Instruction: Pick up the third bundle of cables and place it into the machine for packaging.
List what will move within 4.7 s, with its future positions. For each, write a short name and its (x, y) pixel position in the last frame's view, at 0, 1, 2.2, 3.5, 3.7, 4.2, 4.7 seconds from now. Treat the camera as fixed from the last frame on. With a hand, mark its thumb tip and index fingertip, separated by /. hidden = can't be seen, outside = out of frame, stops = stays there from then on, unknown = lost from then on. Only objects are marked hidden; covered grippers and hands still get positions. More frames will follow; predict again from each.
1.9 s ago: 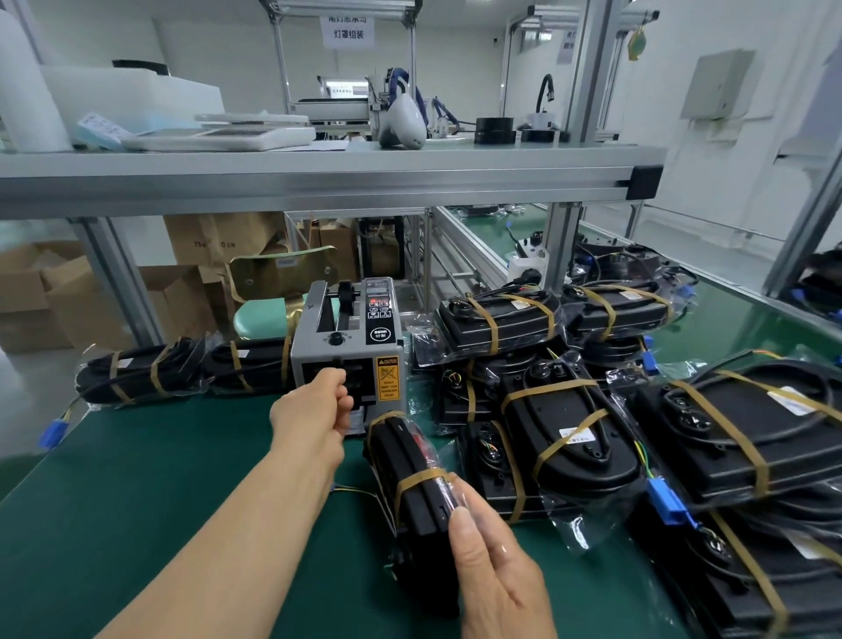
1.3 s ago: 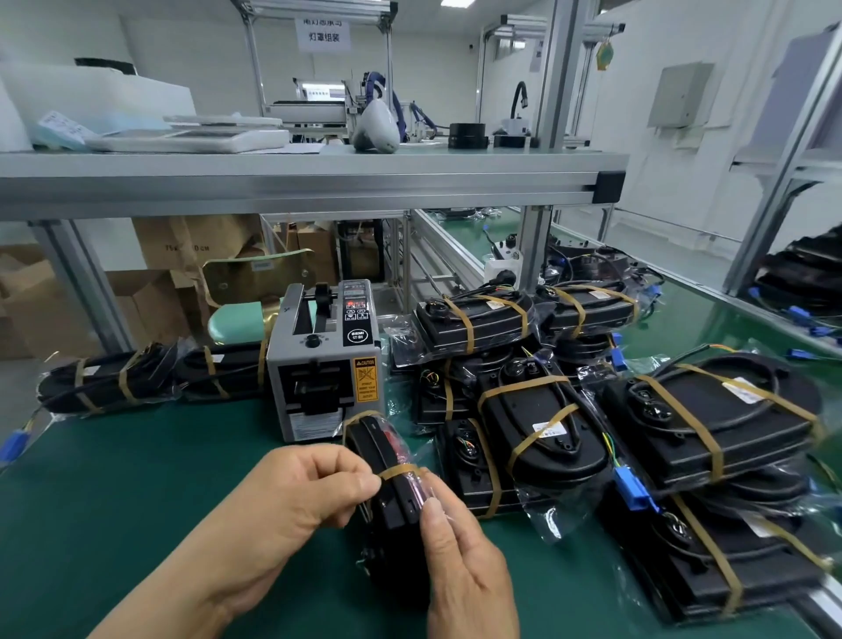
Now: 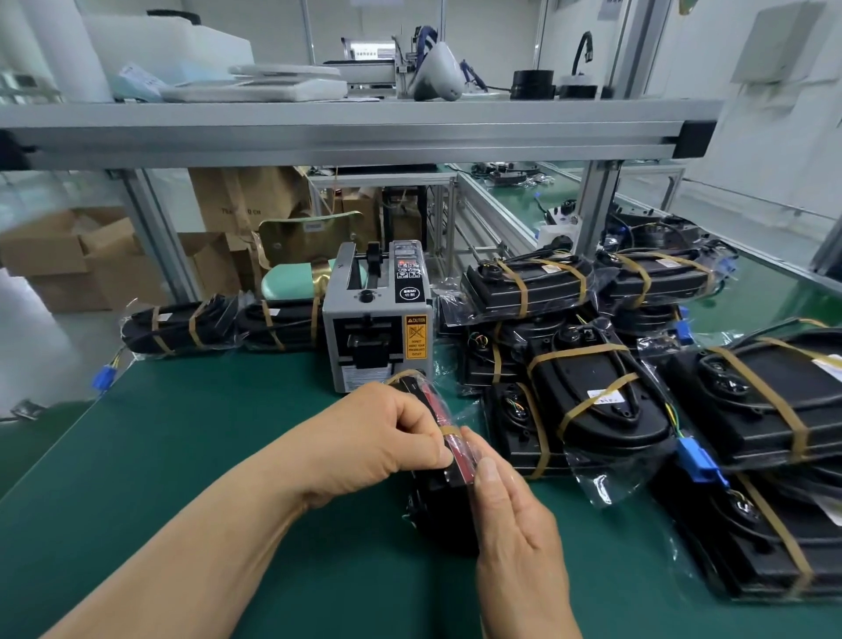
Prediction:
black lamp unit with bundled cable: (441, 474) (451, 459) (456, 468) (451, 458) stops
left hand: (453, 458)/(433, 467) (474, 491)/(452, 431) (456, 438)/(452, 434) (418, 377)/(415, 383) (426, 374)/(418, 383) (431, 375)/(426, 382) (439, 371)/(416, 374)
right hand: (473, 465)/(454, 424) (483, 462)/(459, 430) (398, 392)/(417, 399) (449, 367)/(428, 375) (446, 368)/(421, 379) stops

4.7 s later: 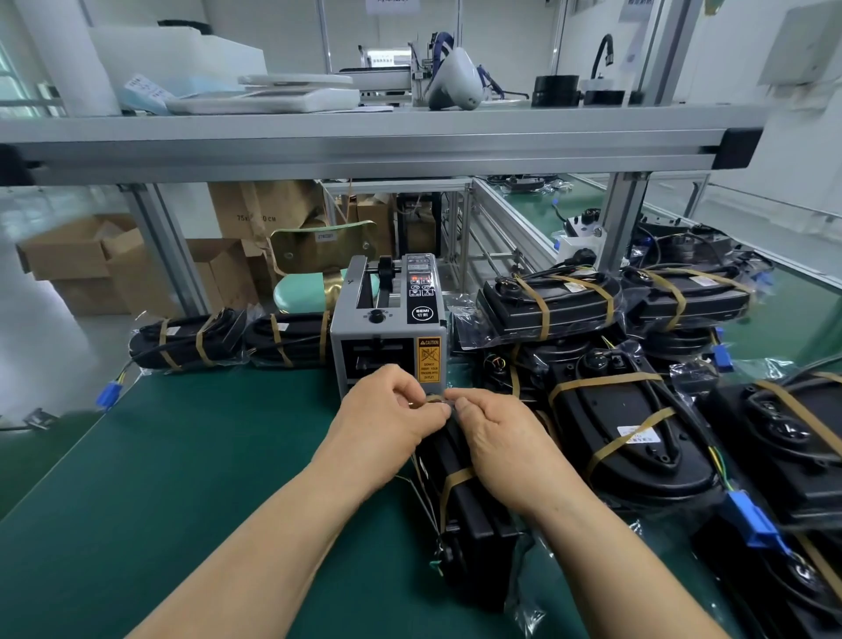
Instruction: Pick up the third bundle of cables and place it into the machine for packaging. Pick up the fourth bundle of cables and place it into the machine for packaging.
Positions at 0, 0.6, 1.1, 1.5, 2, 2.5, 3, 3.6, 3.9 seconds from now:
black lamp unit with bundled cable: (467, 507) (470, 506) (479, 509) (368, 545) (206, 418) (268, 385) (278, 389) (264, 394) (264, 394)
black lamp unit with bundled cable: (629, 428) (629, 428) (629, 428) (629, 428) (629, 428) (629, 428) (629, 428) (629, 428) (600, 428)
left hand: (453, 403)/(429, 405) (445, 421)/(429, 407) (412, 410)/(425, 405) (292, 505)/(328, 497) (172, 409)/(193, 427) (241, 370)/(255, 385) (250, 390)/(218, 385) (621, 380)/(600, 380) (608, 361)/(553, 352)
right hand: (463, 397)/(431, 408) (458, 396)/(434, 412) (439, 431)/(445, 416) (356, 444)/(325, 414) (274, 418)/(299, 371) (285, 420)/(329, 384) (388, 382)/(381, 349) (707, 369)/(698, 327) (637, 414)/(644, 389)

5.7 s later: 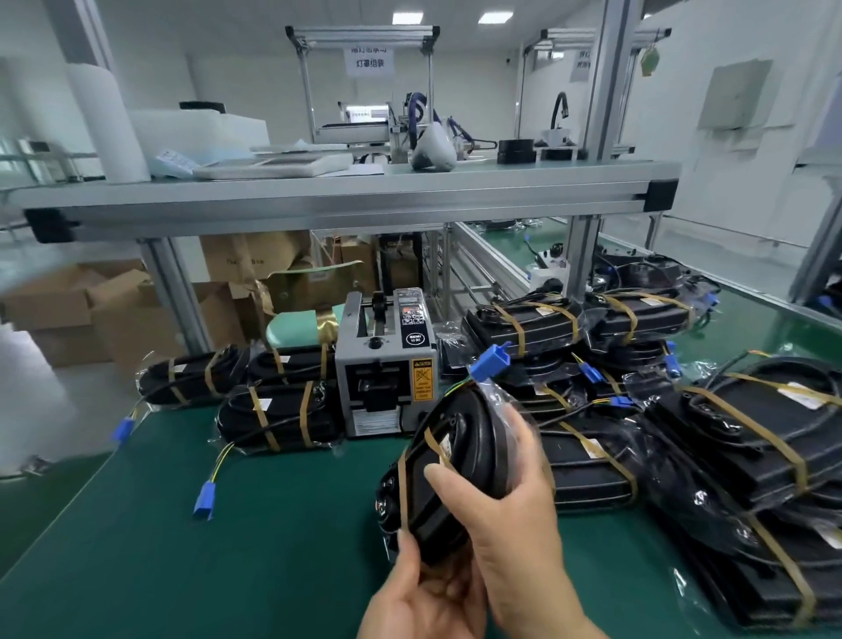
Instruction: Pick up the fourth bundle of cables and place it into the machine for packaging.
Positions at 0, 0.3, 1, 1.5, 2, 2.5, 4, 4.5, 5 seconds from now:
black lamp unit with bundled cable: (447, 474) (460, 507) (458, 516) (426, 522) (444, 478) (468, 495) (436, 482) (435, 486) (431, 488)
right hand: (426, 492)/(483, 398) (452, 511)/(451, 413) (465, 497)/(453, 424) (434, 525)/(409, 426) (437, 465)/(434, 410) (469, 453)/(460, 421) (495, 421)/(443, 416) (493, 424)/(440, 418) (492, 427)/(439, 423)

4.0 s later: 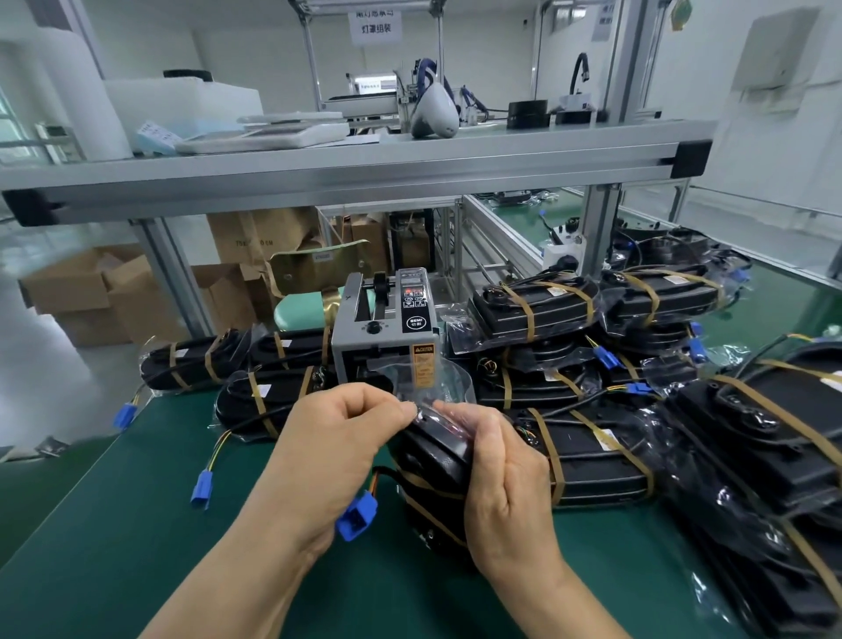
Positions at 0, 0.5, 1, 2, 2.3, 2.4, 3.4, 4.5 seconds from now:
black lamp unit with bundled cable: (437, 474) (436, 480) (431, 482) (430, 482) (430, 483) (430, 484) (424, 484) (406, 438)
left hand: (414, 402)/(411, 422) (426, 416)/(417, 423) (423, 425)/(392, 417) (400, 408)/(411, 434) (404, 414)/(409, 436) (405, 413)/(407, 433) (405, 425)/(382, 432) (446, 467)/(404, 380)

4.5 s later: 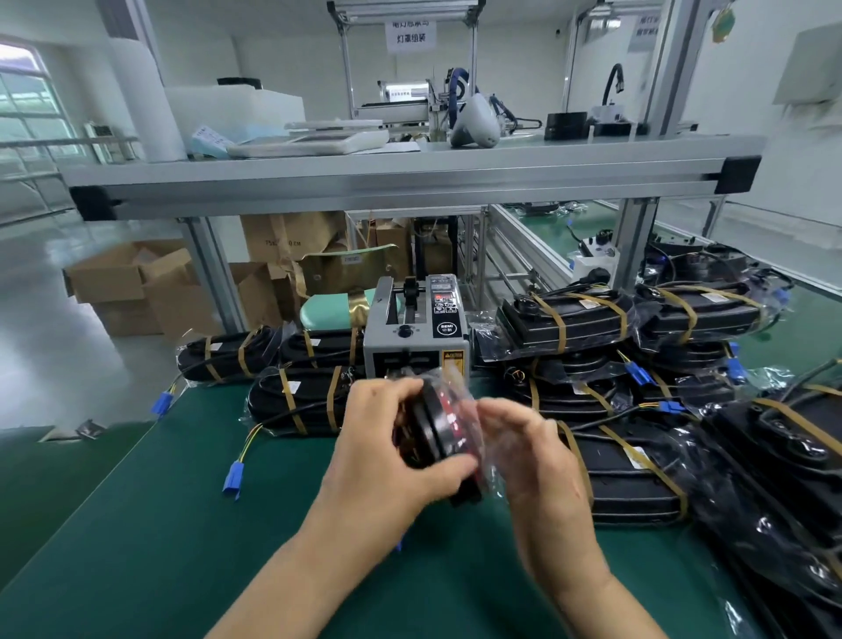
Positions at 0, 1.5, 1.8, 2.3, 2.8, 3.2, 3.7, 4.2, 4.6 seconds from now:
black lamp unit with bundled cable: (441, 441) (480, 480) (479, 481) (476, 485) (478, 490) (478, 491) (480, 494) (482, 490) (476, 501)
left hand: (480, 473)/(440, 385) (402, 368)/(405, 375) (401, 373)/(398, 377) (480, 467)/(462, 472) (491, 468)/(476, 475) (489, 467)/(467, 474) (496, 449)/(466, 453) (489, 480)/(463, 456) (490, 485)/(462, 460)
right hand: (521, 422)/(475, 407) (500, 507)/(512, 467) (495, 508)/(509, 467) (487, 506)/(502, 467) (485, 509)/(498, 468) (485, 510)/(497, 467) (484, 510)/(496, 467) (478, 430)/(489, 395) (445, 371)/(461, 390)

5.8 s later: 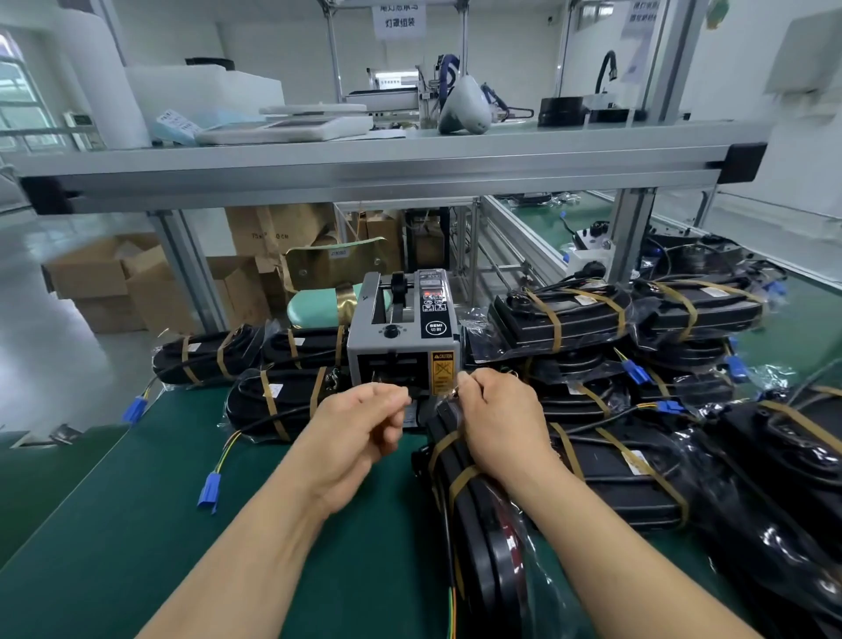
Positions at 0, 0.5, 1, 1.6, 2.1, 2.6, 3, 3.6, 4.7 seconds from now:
black lamp unit with bundled cable: (476, 516) (471, 527) (472, 527) (473, 527) (473, 528) (473, 529) (473, 529) (485, 548) (520, 518)
left hand: (407, 393)/(406, 407) (438, 400)/(432, 415) (430, 412)/(428, 424) (438, 411)/(430, 424) (439, 410)/(431, 425) (440, 411)/(424, 415) (442, 405)/(442, 415) (489, 412)/(488, 408) (508, 570)/(520, 545)
right hand: (462, 367)/(469, 409) (453, 372)/(463, 416) (453, 371)/(461, 414) (453, 370)/(459, 415) (452, 371)/(457, 414) (453, 371)/(458, 414) (452, 372)/(457, 414) (450, 381)/(436, 426) (630, 453)/(562, 416)

